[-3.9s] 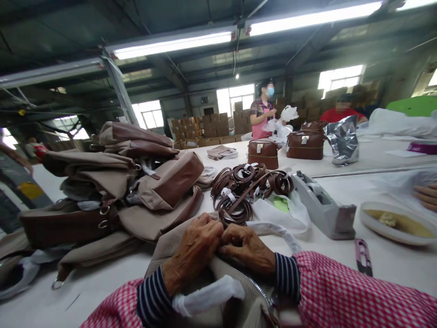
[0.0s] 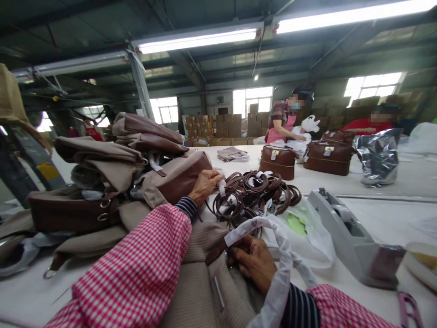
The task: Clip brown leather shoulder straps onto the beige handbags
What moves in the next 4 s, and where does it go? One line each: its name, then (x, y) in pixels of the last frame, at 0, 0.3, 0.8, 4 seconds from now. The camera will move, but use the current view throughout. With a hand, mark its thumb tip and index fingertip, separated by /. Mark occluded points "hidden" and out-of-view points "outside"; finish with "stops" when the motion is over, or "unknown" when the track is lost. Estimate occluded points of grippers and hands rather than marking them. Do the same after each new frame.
beige handbag with white-wrapped handles: (213, 282) (212, 284) (213, 283) outside
coiled brown leather strap: (222, 202) (219, 198) (220, 199) (301, 260)
left hand: (227, 172)/(224, 180) (227, 162)/(226, 171) (224, 166)/(222, 173) (192, 275)/(208, 273)
right hand: (228, 252)/(225, 248) (229, 253)/(226, 248) (228, 253)/(225, 248) (225, 258)/(227, 259)

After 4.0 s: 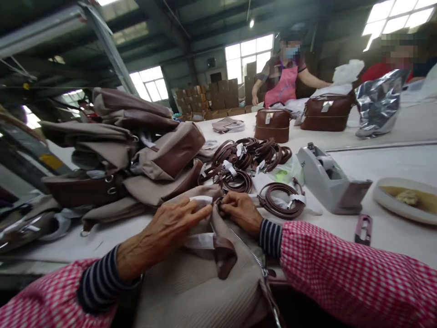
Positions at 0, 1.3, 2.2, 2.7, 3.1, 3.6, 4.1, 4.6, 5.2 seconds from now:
beige handbag with white-wrapped handles: (203, 269) (205, 241) (218, 225) (220, 242) (223, 254) (223, 252) (223, 255) (222, 251) (226, 254)
coiled brown leather strap: (281, 200) (281, 200) (291, 205) (259, 193) (255, 193) (254, 192) (257, 195) (257, 194) (256, 191)
left hand: (193, 220)/(205, 218) (229, 211)/(226, 219) (252, 219)/(244, 228) (254, 220)/(257, 221) (258, 220)/(260, 220) (257, 217)/(257, 220) (258, 216)/(258, 218) stops
right hand: (220, 207)/(221, 208) (232, 212)/(233, 216) (320, 215)/(300, 199) (269, 204)/(272, 203) (277, 215)/(273, 213) (271, 214)/(265, 204) (282, 211)/(279, 205) (280, 225)/(281, 222) (266, 191)/(271, 199)

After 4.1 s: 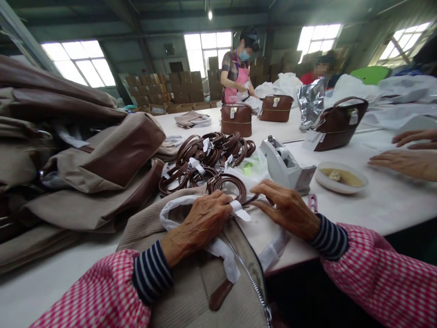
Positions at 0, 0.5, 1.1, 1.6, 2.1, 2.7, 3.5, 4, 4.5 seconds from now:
beige handbag with white-wrapped handles: (195, 266) (193, 262) (196, 266) (196, 267) (198, 267) (199, 269) (188, 276) (185, 278) (184, 260)
coiled brown leather strap: (227, 190) (227, 189) (225, 188) (226, 187) (226, 189) (244, 198) (241, 198) (241, 193) (241, 193)
left hand: (229, 212)/(229, 214) (230, 214)/(232, 214) (227, 213)/(231, 212) (233, 217)/(238, 219) (232, 217)/(236, 222) (227, 210)/(228, 217) (208, 208)/(208, 214) (208, 211)/(212, 215) (212, 210)/(214, 211)
right hand: (251, 204)/(247, 198) (250, 218)/(250, 215) (235, 187)/(240, 194) (236, 189)/(239, 197) (249, 182)/(251, 190) (255, 199)/(254, 194) (246, 197)/(237, 193) (210, 194)/(207, 200) (206, 220)/(201, 221)

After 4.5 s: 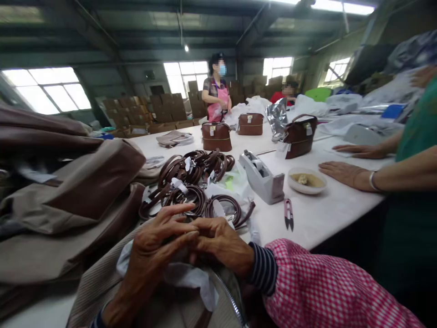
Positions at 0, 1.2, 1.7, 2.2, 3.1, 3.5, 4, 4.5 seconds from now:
beige handbag with white-wrapped handles: (167, 292) (189, 296) (196, 291) (185, 288) (179, 289) (180, 296) (180, 301) (178, 298)
coiled brown leather strap: (224, 211) (189, 193) (196, 190) (189, 192) (188, 194) stops
left hand: (195, 231)/(197, 232) (191, 203)/(192, 207) (220, 201)/(221, 191) (199, 206)/(206, 201) (203, 210)/(202, 220) (198, 218)/(205, 214) (194, 225)/(200, 224) (194, 217)/(197, 219)
right hand: (188, 243)/(185, 244) (199, 237)/(200, 248) (199, 228)/(204, 241) (199, 224)/(202, 234) (197, 219)/(204, 233) (193, 226)/(200, 238) stops

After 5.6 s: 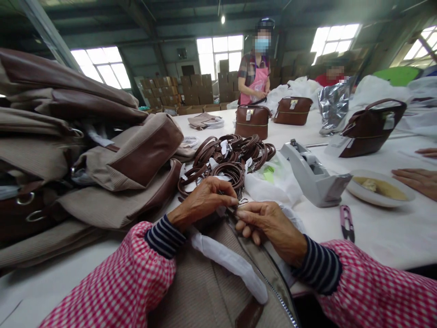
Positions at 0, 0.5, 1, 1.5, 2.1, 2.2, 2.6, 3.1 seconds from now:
beige handbag with white-wrapped handles: (220, 278) (222, 279) (221, 279) (220, 281) (221, 279) (220, 276) (218, 266) (230, 240)
left hand: (240, 202)/(236, 205) (241, 195)/(239, 200) (243, 204)/(243, 209) (236, 211)/(242, 210) (230, 210)/(237, 211) (231, 210)/(237, 211) (231, 210)/(236, 213) (237, 210)/(236, 216)
right hand: (235, 213)/(236, 220) (240, 216)/(244, 219) (243, 212)/(243, 216) (242, 209)/(240, 209) (239, 209)/(238, 208) (239, 209)/(238, 208) (238, 206)/(241, 212) (237, 208)/(243, 212)

